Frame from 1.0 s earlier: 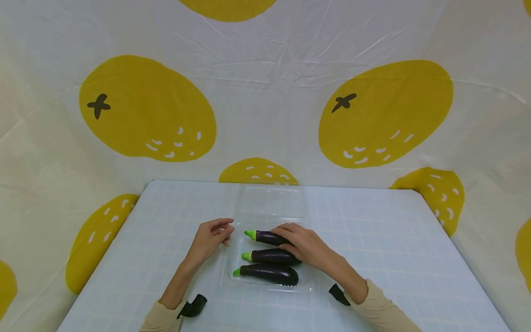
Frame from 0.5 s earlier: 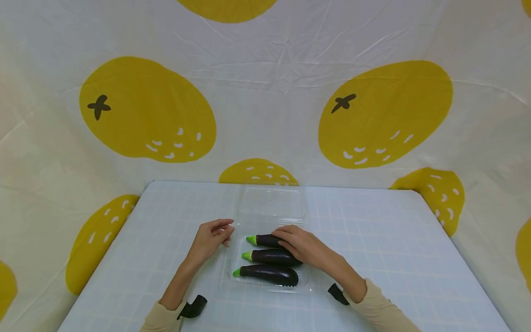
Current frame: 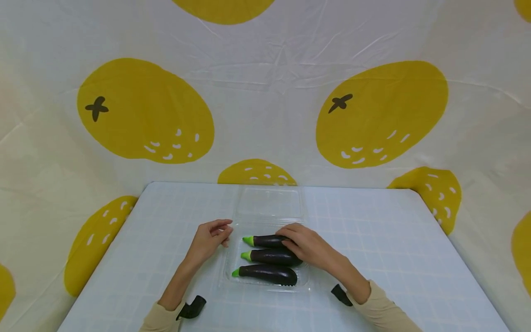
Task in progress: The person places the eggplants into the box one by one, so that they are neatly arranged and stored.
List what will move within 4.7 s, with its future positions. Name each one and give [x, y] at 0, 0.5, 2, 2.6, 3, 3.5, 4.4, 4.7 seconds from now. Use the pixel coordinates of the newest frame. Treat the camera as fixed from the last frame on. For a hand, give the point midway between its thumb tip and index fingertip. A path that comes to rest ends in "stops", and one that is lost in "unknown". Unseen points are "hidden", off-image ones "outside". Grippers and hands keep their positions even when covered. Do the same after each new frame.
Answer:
clear plastic box with hinged lid: [267, 237] [267, 237] [267, 237] [267, 234] [269, 226] [270, 225] [270, 231] [270, 237]
left hand: [229, 228] [230, 228] [233, 209] [232, 209] [232, 205] [232, 206] [229, 212] [228, 214]
right hand: [279, 242] [288, 237] [303, 212] [304, 210] [307, 206] [309, 206] [311, 215] [311, 220]

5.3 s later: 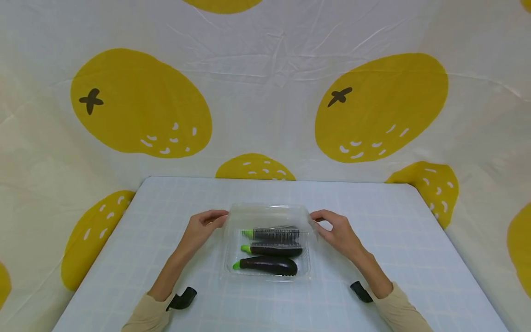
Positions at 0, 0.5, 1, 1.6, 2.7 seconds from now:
left hand: [224, 216] [223, 226] [223, 245] [221, 271] unknown
right hand: [311, 225] [311, 234] [311, 249] [314, 264] unknown

